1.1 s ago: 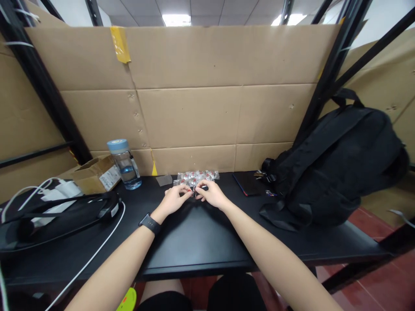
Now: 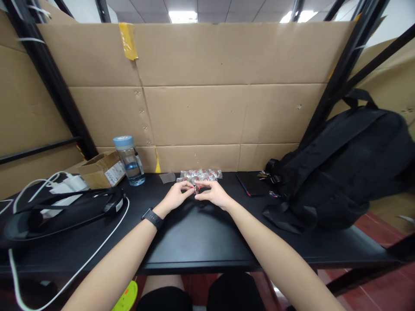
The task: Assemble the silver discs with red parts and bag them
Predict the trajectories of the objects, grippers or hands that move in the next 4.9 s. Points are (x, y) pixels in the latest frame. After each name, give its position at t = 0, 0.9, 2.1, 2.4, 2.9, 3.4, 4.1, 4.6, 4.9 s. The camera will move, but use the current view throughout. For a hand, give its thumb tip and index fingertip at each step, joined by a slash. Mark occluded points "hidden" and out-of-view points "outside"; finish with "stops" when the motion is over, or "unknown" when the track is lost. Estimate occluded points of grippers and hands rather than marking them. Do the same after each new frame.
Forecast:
silver disc with red part: (195, 188) (211, 181) (222, 186) (218, 195) (209, 196) (207, 194) (201, 191) stops
silver disc with red part: (198, 188) (213, 181) (223, 186) (219, 195) (211, 196) (208, 194) (202, 191) stops
small clear plastic bag: (168, 178) (172, 170) (210, 196) (206, 196) (208, 199) (204, 198) (201, 191) stops
left hand: (196, 190)/(195, 191) (169, 175)/(172, 174) (204, 213)/(212, 209) (203, 213)/(212, 207) (203, 215)/(213, 210) (201, 211)/(203, 196) (195, 200)/(201, 184) (195, 194)/(195, 193) (193, 194)/(192, 197)
right hand: (194, 199)/(193, 184) (206, 187)/(207, 179) (223, 193)/(221, 187) (217, 209)/(219, 202) (213, 202)/(212, 197) (205, 201)/(204, 197) (210, 195)/(209, 197) (203, 201)/(198, 193) (204, 191)/(202, 190)

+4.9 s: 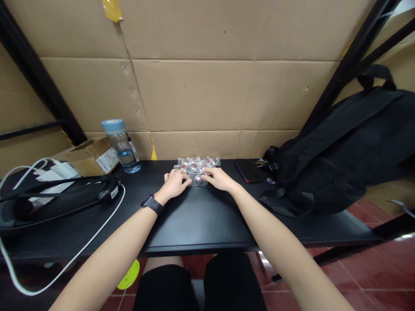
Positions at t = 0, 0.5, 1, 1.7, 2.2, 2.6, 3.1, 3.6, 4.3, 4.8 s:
silver disc with red part: (198, 179) (220, 178) hidden hidden hidden hidden hidden hidden hidden hidden
silver disc with red part: (198, 179) (221, 178) hidden hidden hidden hidden hidden hidden hidden hidden
small clear plastic bag: (198, 180) (218, 178) (216, 166) (221, 169) (221, 169) (213, 164) (209, 171) (207, 169) (209, 175) (207, 176)
small clear plastic bag: hidden (181, 168) (181, 168) (181, 168) (181, 168) (182, 166) (181, 170) (187, 178) (180, 171) (174, 174)
silver disc with red part: hidden hidden hidden hidden hidden hidden hidden (186, 178) (175, 178) (170, 182)
left hand: (190, 181)/(189, 184) (188, 180)/(188, 182) (172, 176)/(168, 170) (174, 182)/(168, 173) (175, 180)/(168, 168) (180, 171)/(179, 168) (179, 163)/(181, 164) (189, 167)/(191, 163) (183, 158)/(181, 156) (181, 163)/(181, 162)
right hand: (201, 178)/(200, 176) (222, 178)/(220, 176) (218, 173)/(219, 164) (215, 187)/(220, 177) (221, 176)/(223, 167) (219, 167)/(216, 161) (211, 166)/(210, 166) (212, 164)/(209, 163) (208, 169)/(208, 171) (208, 170)/(207, 172)

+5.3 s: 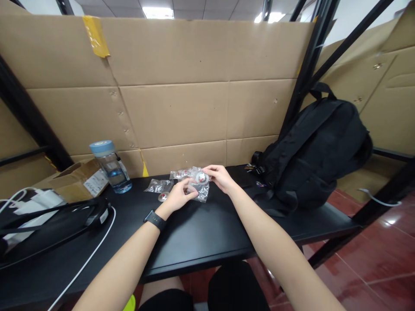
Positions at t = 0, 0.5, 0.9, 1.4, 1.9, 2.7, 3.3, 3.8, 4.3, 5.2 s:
silver disc with red part: (202, 178) (202, 181) (202, 196) stops
silver disc with red part: (202, 179) (203, 182) (203, 198) (206, 202) stops
small clear plastic bag: (201, 186) (201, 186) (199, 183) (197, 178) (195, 180) (195, 182) (196, 173) (184, 172) (190, 177) (155, 178)
left hand: (199, 194)/(198, 185) (199, 196)/(197, 191) (200, 197)/(198, 190) (198, 191)/(196, 181) (192, 183)/(189, 175) (193, 184)/(191, 172) (189, 184)/(194, 175) (184, 176)/(184, 176) (192, 182)/(192, 181) (155, 184)/(158, 179)
right hand: (203, 171)/(202, 172) (203, 171)/(203, 172) (203, 171)/(203, 172) (204, 170)/(203, 170) (198, 182)/(197, 175) (197, 182)/(196, 180) (199, 180)/(199, 160) (197, 182)/(194, 175) (195, 179)/(197, 179) (200, 178)/(199, 177)

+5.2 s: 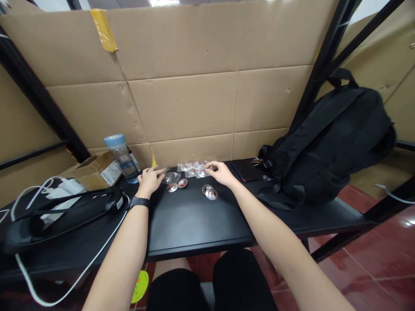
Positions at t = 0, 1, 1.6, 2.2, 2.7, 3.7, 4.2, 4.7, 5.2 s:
small clear plastic bag: (163, 170) (165, 176) (171, 164) (197, 171) (196, 173) (194, 173) (194, 171) (196, 169) (188, 166)
small clear plastic bag: (172, 178) (166, 177) (172, 165) (197, 173) (197, 176) (194, 176) (193, 176) (195, 172) (187, 169)
left hand: (163, 176)/(166, 172) (167, 184)/(165, 179) (168, 169)/(171, 168) (187, 177)/(188, 162) (197, 176)/(197, 175) (195, 175)/(190, 157) (192, 174)/(193, 169) (198, 185)/(200, 173) (185, 172)/(188, 174)
right hand: (206, 172)/(205, 171) (206, 177)/(203, 175) (200, 176)/(199, 173) (200, 173)/(207, 162) (199, 173)/(202, 173) (200, 176)/(199, 158) (199, 174)/(200, 167) (203, 171)/(209, 162) (201, 174)/(205, 165)

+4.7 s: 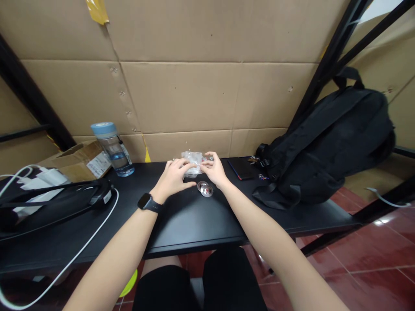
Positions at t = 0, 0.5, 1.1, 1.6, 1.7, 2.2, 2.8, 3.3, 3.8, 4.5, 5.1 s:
small clear plastic bag: (193, 163) (183, 160) (159, 161) (155, 161) stops
small clear plastic bag: (193, 166) (182, 163) (159, 164) (153, 164) stops
small clear plastic bag: hidden hidden (197, 167) (197, 167) (197, 167) (200, 165) (194, 175) (194, 176) (192, 173) stops
silver disc with red part: hidden hidden hidden hidden hidden hidden (193, 170) (194, 178) (190, 180) stops
silver disc with red part: hidden hidden hidden hidden hidden hidden (195, 170) (195, 179) stops
left hand: (193, 180)/(196, 168) (180, 166)/(183, 169) (167, 170)/(165, 165) (169, 167)/(168, 163) (172, 167)/(173, 164) (192, 177)/(194, 173) (192, 179)/(191, 165) (192, 175)/(193, 177) (189, 168)/(190, 169) (188, 164)/(188, 166) (192, 171)/(195, 168)
right hand: (199, 166)/(205, 157) (197, 169)/(201, 160) (202, 170)/(200, 164) (203, 173)/(196, 166) (203, 174)/(196, 167) (203, 166)/(201, 168) (198, 164)/(197, 169) (196, 167)/(195, 171) (196, 168)/(197, 163) (197, 165)/(201, 152) (197, 164)/(201, 164)

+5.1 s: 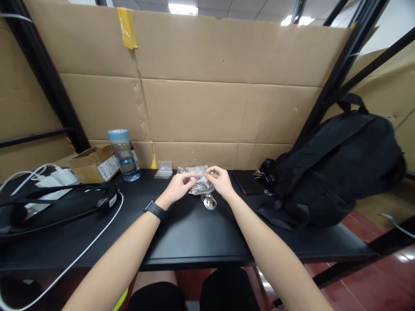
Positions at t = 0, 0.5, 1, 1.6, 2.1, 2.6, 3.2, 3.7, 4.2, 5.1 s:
small clear plastic bag: (199, 181) (198, 177) (201, 174) (162, 164) (165, 166) stops
clear bag with silver discs: hidden hidden hidden hidden hidden hidden (212, 172) (212, 172) (210, 174) (202, 182)
left hand: (197, 181)/(201, 178) (193, 177)/(190, 161) (200, 187)/(201, 178) (162, 170)/(165, 169) (170, 176)/(170, 175) (169, 175)/(169, 174) (192, 185)/(196, 183) (193, 182)/(195, 182) (195, 180)/(197, 178) (197, 186)/(197, 185)
right hand: (204, 175)/(207, 175) (203, 183)/(204, 164) (204, 177)/(211, 164) (205, 176)/(209, 168) (205, 178)/(207, 170) (207, 181)/(206, 173) (209, 184)/(205, 177) (208, 183)/(205, 176) (213, 172)/(210, 170) (205, 175)/(206, 174)

